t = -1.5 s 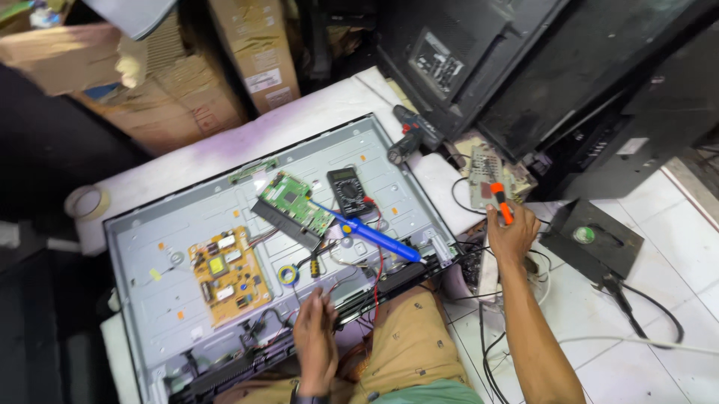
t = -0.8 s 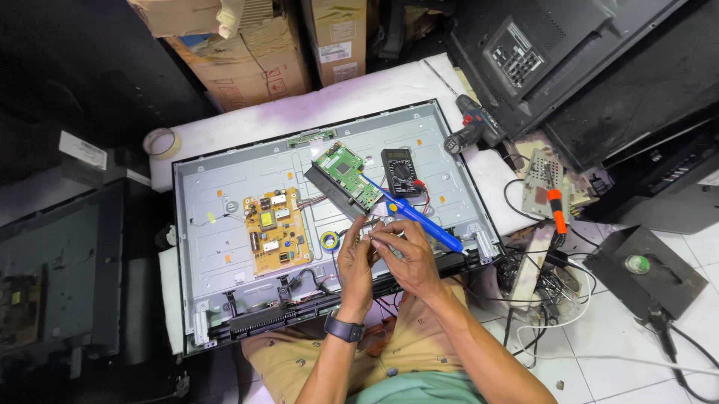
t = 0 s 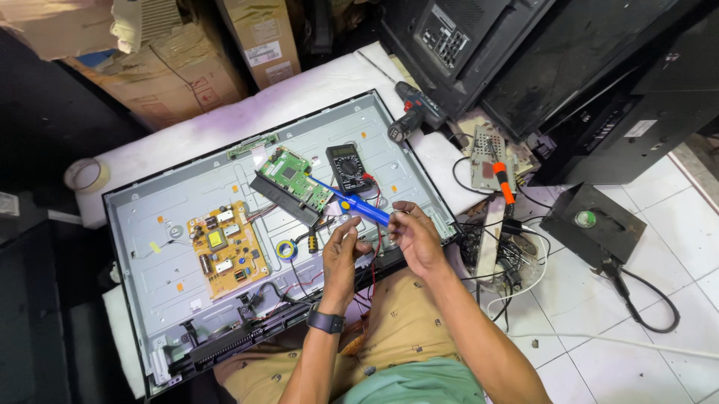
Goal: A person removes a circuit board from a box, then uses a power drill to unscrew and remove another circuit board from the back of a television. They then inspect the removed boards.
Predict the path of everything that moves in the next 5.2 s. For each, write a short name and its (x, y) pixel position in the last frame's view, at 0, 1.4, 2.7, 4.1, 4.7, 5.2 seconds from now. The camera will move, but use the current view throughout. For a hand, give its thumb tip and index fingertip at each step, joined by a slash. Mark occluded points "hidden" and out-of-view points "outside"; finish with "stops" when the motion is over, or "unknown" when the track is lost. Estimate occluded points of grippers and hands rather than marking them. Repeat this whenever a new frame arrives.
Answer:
green main circuit board with black bracket: (291, 184) (289, 187) (351, 184) (331, 237) (364, 261) (366, 258)
left hand: (354, 236)/(360, 225) (302, 213)/(264, 215) (342, 203)/(361, 205) (323, 251)/(325, 243) (354, 278)/(357, 266) (355, 277)/(352, 264)
right hand: (399, 220)/(397, 213) (371, 228)/(370, 210) (393, 198)/(389, 191) (398, 201)/(396, 189) (388, 190)/(389, 187) (398, 190)/(396, 187)

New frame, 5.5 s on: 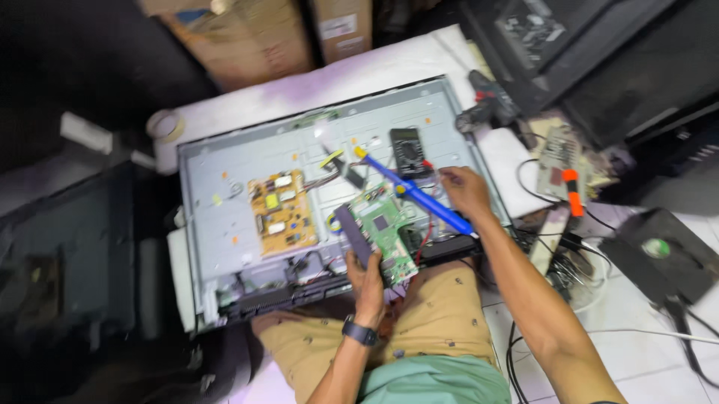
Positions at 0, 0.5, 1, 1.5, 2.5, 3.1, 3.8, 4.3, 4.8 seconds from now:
green main circuit board with black bracket: (377, 233) (370, 202) (417, 160) (454, 156) (402, 143) (391, 143) stops
left hand: (380, 254)/(367, 249) (372, 234)/(358, 224) (313, 228)/(243, 212) (247, 203)/(245, 210) (221, 233)/(215, 224) (244, 236)/(237, 232) (316, 220)/(243, 195) stops
right hand: (442, 184)/(440, 175) (392, 226)/(392, 211) (431, 183)/(437, 172) (465, 165)/(473, 161) (419, 154)/(423, 142) (399, 161)/(408, 149) (303, 192)/(307, 186) (304, 194)/(308, 194) (302, 196)/(308, 195)

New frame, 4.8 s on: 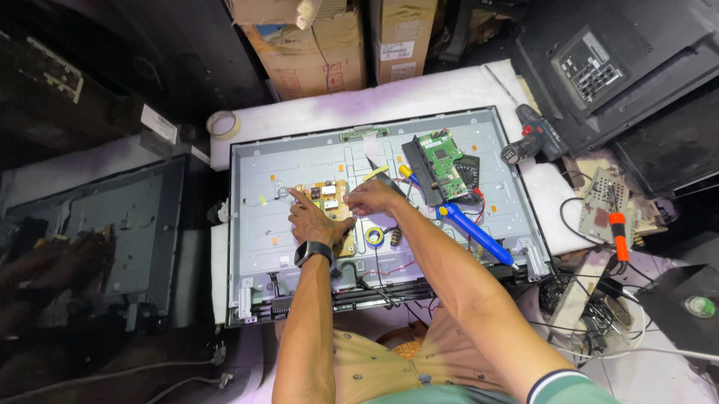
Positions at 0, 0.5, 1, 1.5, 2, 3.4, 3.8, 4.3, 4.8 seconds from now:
orange power supply board with green underside: (327, 214) (326, 215) (327, 216) (320, 204) (289, 206) (341, 211) (349, 217) (382, 228) (417, 235)
left hand: (355, 227)/(291, 197) (355, 227)/(292, 198) (355, 228)/(291, 195) (346, 214)/(279, 195) (283, 214)/(282, 191) (305, 236)/(318, 220) (314, 241)/(329, 221) (401, 234)/(358, 206) (433, 253)/(363, 232)
right hand: (346, 204)/(350, 204) (348, 204)/(351, 205) (362, 201)/(367, 188) (391, 234)/(392, 220) (404, 247)/(402, 232) (390, 277)/(399, 285) (393, 279)/(402, 289) (408, 309)/(413, 233) (479, 278)/(425, 247)

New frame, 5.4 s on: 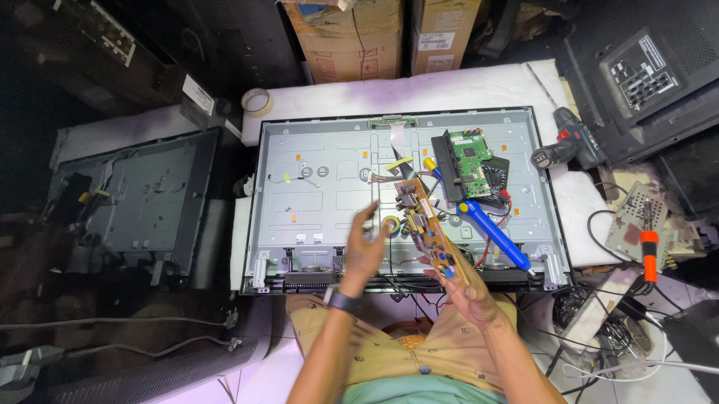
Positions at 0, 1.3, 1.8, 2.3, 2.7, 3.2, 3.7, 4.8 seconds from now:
orange power supply board with green underside: (433, 232) (484, 227) (471, 222) (444, 230) (472, 237) (467, 240) (460, 236) (415, 226)
left hand: (391, 227)/(377, 206) (319, 195)/(321, 184) (294, 213)/(293, 197) (393, 186)/(386, 178) (399, 179)/(390, 173) (393, 179)/(388, 163) (438, 178)/(431, 161) (371, 221)/(416, 208)
right hand: (471, 301)/(442, 244) (520, 301)/(497, 241) (500, 291)/(481, 232) (466, 291)/(457, 245) (488, 304)/(484, 254) (492, 307)/(481, 253) (488, 308)/(477, 249) (409, 304)/(465, 238)

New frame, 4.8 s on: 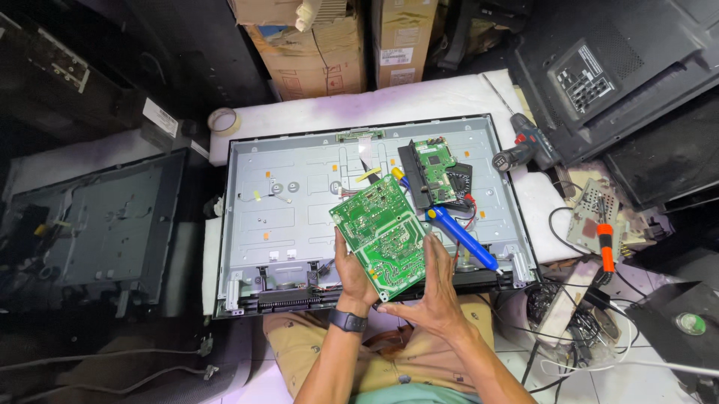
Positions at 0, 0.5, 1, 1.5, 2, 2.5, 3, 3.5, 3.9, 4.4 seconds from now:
orange power supply board with green underside: (382, 237) (374, 244) (367, 251) (379, 265) (373, 267) (320, 304) (312, 312) (339, 304) (377, 284) (371, 290)
left hand: (339, 234)/(382, 218) (326, 240)/(368, 223) (319, 248)/(362, 227) (332, 263)/(368, 242) (324, 259)/(370, 243) (268, 307)/(310, 280) (258, 314)/(301, 286) (291, 300)/(329, 280) (329, 273)/(373, 260) (325, 281)/(365, 266)
right hand: (381, 315)/(429, 245) (389, 319)/(422, 249) (391, 313)/(421, 251) (400, 312)/(423, 258) (403, 312)/(410, 262) (285, 242)/(275, 229) (274, 233)/(262, 235) (336, 223)/(331, 213) (492, 222)/(492, 215) (488, 221)/(481, 215)

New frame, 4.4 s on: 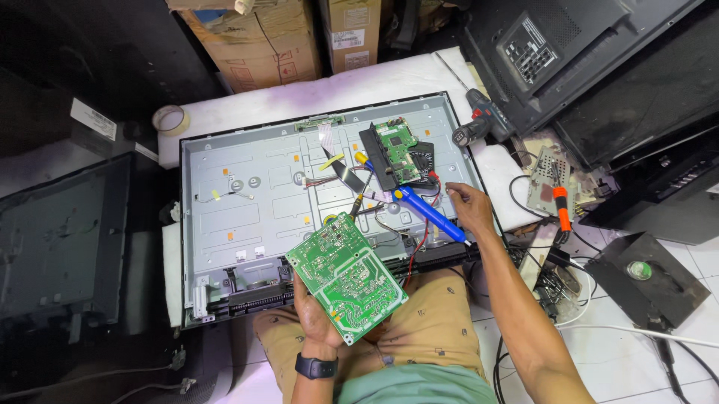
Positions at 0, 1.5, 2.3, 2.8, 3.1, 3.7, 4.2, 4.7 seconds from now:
orange power supply board with green underside: (346, 277) (319, 247) (320, 245) (319, 246) (323, 237) (310, 241) (315, 229) (320, 229)
left hand: (297, 275)/(338, 255) (264, 236)/(314, 217) (270, 232)/(322, 215) (284, 251)/(319, 224) (363, 282)/(324, 223) (362, 286)/(301, 238) (350, 284)/(247, 295) (356, 277)/(295, 257)
right hand: (454, 197)/(447, 192) (350, 259)/(354, 217) (349, 265)/(353, 215) (347, 262)/(354, 215) (382, 222)/(347, 195) (365, 235)/(359, 205) (374, 235)/(373, 209) (379, 236)/(379, 210)

